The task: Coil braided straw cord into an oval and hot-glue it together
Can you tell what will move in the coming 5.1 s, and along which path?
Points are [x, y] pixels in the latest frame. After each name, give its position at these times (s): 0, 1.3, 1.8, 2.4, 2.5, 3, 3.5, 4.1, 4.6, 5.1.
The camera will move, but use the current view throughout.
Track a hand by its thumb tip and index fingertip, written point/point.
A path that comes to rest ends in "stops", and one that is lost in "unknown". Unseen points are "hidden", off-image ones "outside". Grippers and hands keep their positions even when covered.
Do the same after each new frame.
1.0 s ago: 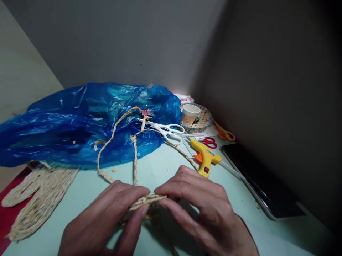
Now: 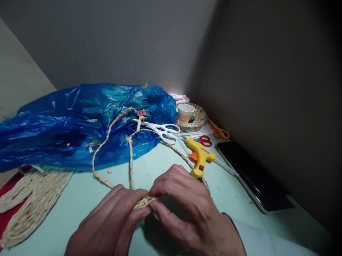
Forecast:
braided straw cord: [144, 203] [145, 196] [137, 185] [140, 190] [141, 189] [142, 191] [142, 196] [142, 205] [146, 200] [136, 188]
left hand: [140, 208]/[145, 205] [132, 203]/[143, 197] [134, 188]/[139, 187] [144, 183]/[144, 188] [147, 184]/[144, 186] [151, 189]/[148, 184] [148, 194]/[149, 206] [141, 211]/[150, 210] [142, 208]/[150, 202] [137, 196]/[141, 192]
right hand: [151, 201]/[149, 203] [158, 195]/[151, 192] [173, 164]/[171, 157] [168, 162]/[182, 186] [165, 166]/[174, 191] [165, 170]/[164, 185] [166, 174]/[177, 191] [167, 176]/[186, 195] [168, 171]/[168, 187] [168, 173]/[188, 194]

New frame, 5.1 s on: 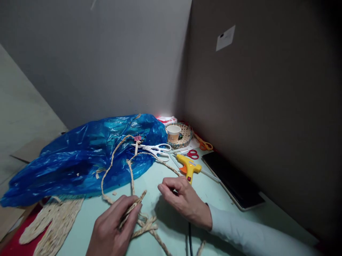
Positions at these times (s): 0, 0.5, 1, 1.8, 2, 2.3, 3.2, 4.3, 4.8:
braided straw cord: [137, 202] [145, 206] [147, 212] [155, 174] [156, 180] [152, 185] [141, 213] [153, 209] [142, 205]
left hand: [138, 208]/[141, 205] [142, 213]/[147, 207] [141, 215]/[150, 211] unknown
right hand: [159, 186]/[174, 201] [154, 191]/[146, 194] [152, 209]/[148, 213] [162, 177]/[165, 185] [163, 186]/[166, 195] [160, 206]/[155, 206] [152, 215]/[150, 218] [150, 192]/[154, 205] [187, 151]/[187, 159]

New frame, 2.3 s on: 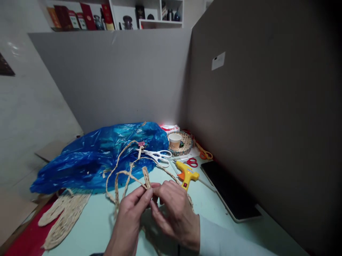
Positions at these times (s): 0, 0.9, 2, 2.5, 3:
braided straw cord: [148, 183] [137, 206] [148, 205] [139, 201] [132, 197]
left hand: [154, 185]/[161, 184] [134, 196]/[136, 201] unknown
right hand: [153, 202]/[149, 201] [146, 208]/[144, 211] [146, 190]/[149, 202] [183, 157]/[183, 165] [183, 181]/[187, 177]

